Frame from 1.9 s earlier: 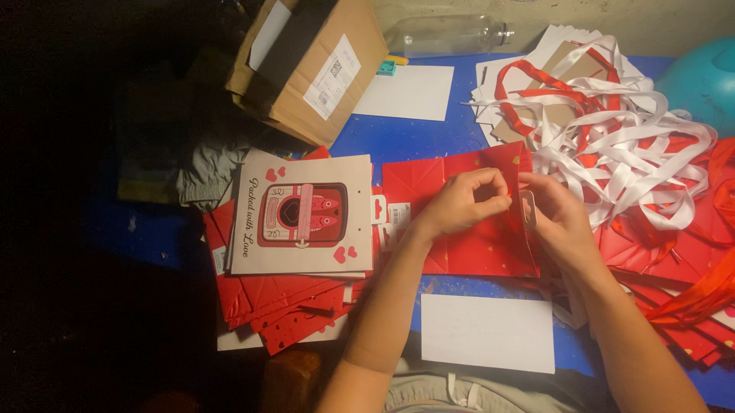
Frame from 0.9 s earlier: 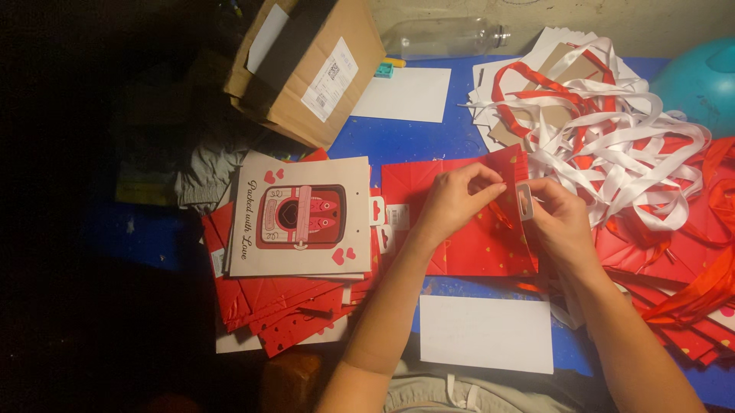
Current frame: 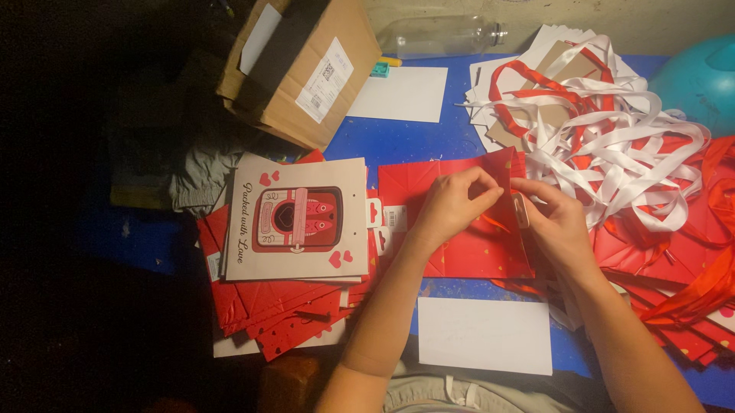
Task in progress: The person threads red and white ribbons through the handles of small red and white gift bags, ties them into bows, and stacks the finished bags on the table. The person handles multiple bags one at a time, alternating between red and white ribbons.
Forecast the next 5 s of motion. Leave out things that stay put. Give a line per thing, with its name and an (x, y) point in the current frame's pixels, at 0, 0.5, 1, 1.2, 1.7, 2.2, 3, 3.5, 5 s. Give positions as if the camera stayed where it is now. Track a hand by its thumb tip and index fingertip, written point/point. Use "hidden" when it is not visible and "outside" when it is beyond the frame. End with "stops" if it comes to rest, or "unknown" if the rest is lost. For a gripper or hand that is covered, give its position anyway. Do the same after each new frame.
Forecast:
red ribbon handle: (491, 221) (486, 226) (475, 231) (473, 228) (468, 236) (466, 236) (462, 239) (463, 244) (471, 244)
left hand: (498, 195)/(490, 194) (498, 196)/(485, 190) (483, 193)/(478, 198) (482, 183)/(476, 187) (495, 201)/(488, 193) (492, 193)/(475, 188) (472, 196)/(459, 188) (491, 202)/(484, 199) (507, 205)/(500, 200)

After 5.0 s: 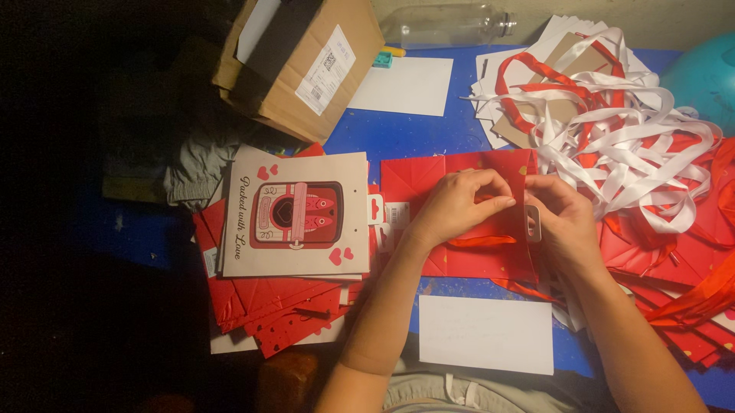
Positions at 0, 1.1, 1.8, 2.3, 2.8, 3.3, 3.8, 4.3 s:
red ribbon handle: (473, 241) (473, 237) (473, 239) (469, 238) (479, 232) (453, 199) (460, 198) (456, 189)
left hand: (511, 202)/(503, 197) (507, 192)/(501, 185) (508, 197)/(499, 187) (496, 191)/(489, 187) (486, 197)/(476, 177) (502, 242)/(493, 224) (502, 241)/(495, 226) (497, 227)/(482, 223)
right hand: (526, 197)/(522, 188) (525, 194)/(522, 191) (522, 197)/(527, 177) (519, 196)/(517, 181) (533, 186)/(520, 169) (519, 211)/(509, 197) (515, 247)/(501, 214) (530, 211)/(518, 199)

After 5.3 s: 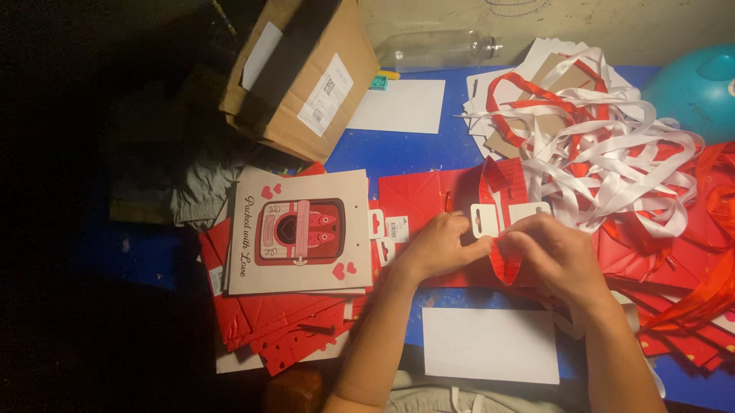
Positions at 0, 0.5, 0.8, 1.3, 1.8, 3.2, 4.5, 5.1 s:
red gift bag with gold hearts: (455, 229) (454, 230) (454, 230) (455, 229) (455, 230) (453, 226) (455, 225) (461, 203)
red ribbon handle: (449, 203) (446, 206) (516, 232) (531, 224) (555, 226) (515, 242) (602, 193) (587, 176)
left hand: (489, 243)/(472, 238) (487, 245)/(460, 245) (487, 244)/(461, 245) (490, 243)/(469, 248) (489, 244)/(464, 247) (502, 253)/(492, 240) (489, 235)/(469, 232) (506, 284)/(488, 275)
right hand: (515, 237)/(511, 235) (504, 255)/(501, 242) (527, 238)/(528, 224) (536, 234)/(540, 215) (536, 231)/(540, 218) (513, 246)/(515, 235) (601, 202)/(612, 188) (549, 215)/(553, 206)

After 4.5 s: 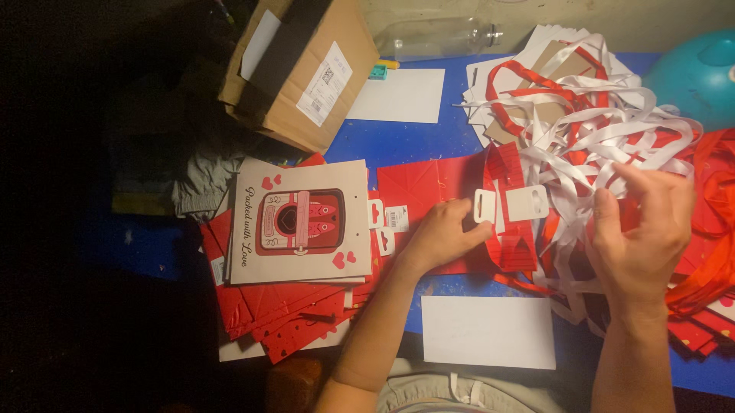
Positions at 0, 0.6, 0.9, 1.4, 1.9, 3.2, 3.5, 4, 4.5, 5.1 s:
red gift bag with gold hearts: (455, 216) (460, 192) (444, 198) (451, 215) (446, 229) (454, 236) (449, 228) stops
red ribbon handle: (602, 180) (574, 162) stops
red ribbon handle: hidden hidden (506, 231) (475, 207) (493, 214) (491, 230) (483, 218) (479, 243) (477, 241) (471, 241)
left hand: (489, 225)/(470, 223) (505, 271)/(487, 263) (500, 280)/(485, 285) (501, 212)/(480, 201) (496, 222)/(483, 216) (485, 231)/(474, 227) (478, 224)/(469, 220) (492, 224)/(482, 209) (475, 208)/(465, 200) (477, 202)/(467, 196)
right hand: (600, 190)/(611, 176) (548, 203)/(552, 194) (531, 248)/(514, 230) (529, 188)/(524, 166) (511, 206)/(510, 183) (504, 231)/(505, 226) (503, 216)/(495, 212) (500, 213)/(494, 217) (506, 219)/(497, 217) (506, 223)/(493, 210)

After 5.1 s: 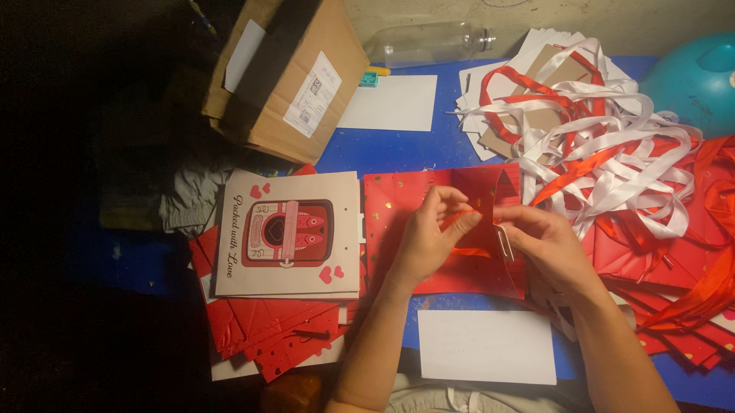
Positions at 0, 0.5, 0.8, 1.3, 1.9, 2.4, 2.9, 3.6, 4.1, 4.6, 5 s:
red gift bag with gold hearts: (442, 233) (434, 238) (433, 238) (436, 236) (438, 232) (441, 232) (428, 218) (421, 217) stops
red ribbon handle: (467, 251) (456, 253) (459, 261) (461, 266) (463, 271) (461, 277) (461, 259) (403, 192) (407, 192) (418, 193) (428, 197)
left hand: (472, 211)/(462, 204) (459, 202)/(453, 197) (476, 220)/(470, 214) (479, 221)/(472, 207) (480, 215)/(479, 203) (480, 215)/(478, 209) (459, 203)/(452, 192) (477, 225)/(461, 217) (478, 232)/(466, 223) (481, 232)/(467, 223) (477, 229)/(461, 217)
right hand: (503, 231)/(489, 217) (492, 240)/(477, 228) (490, 233)/(477, 220) (498, 221)/(486, 212) (504, 212)/(491, 211) (507, 211)/(499, 209) (516, 208)/(504, 193) (486, 233)/(482, 218) (498, 228)/(494, 218) (504, 224)/(502, 213) (501, 220)/(505, 213)

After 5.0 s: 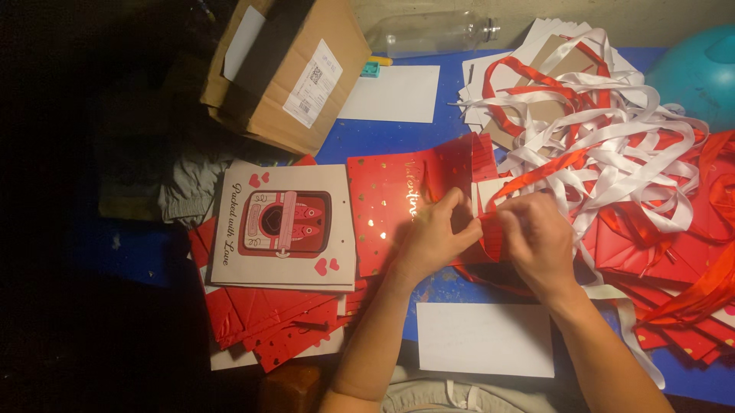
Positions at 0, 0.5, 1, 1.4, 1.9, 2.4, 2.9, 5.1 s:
red gift bag with gold hearts: (421, 209) (421, 209) (421, 208) (418, 205) (417, 204) (419, 204) (421, 204) (431, 191)
red ribbon handle: (428, 189) (431, 191) (476, 215) (495, 201) (491, 203) (479, 218) (478, 219) hidden
right hand: (502, 213)/(505, 207) (486, 224)/(488, 217) (485, 229)/(483, 211) (509, 208)/(513, 198) (499, 212)/(501, 205) (491, 227)/(490, 209) (494, 222)/(500, 214) (519, 183)/(532, 178)

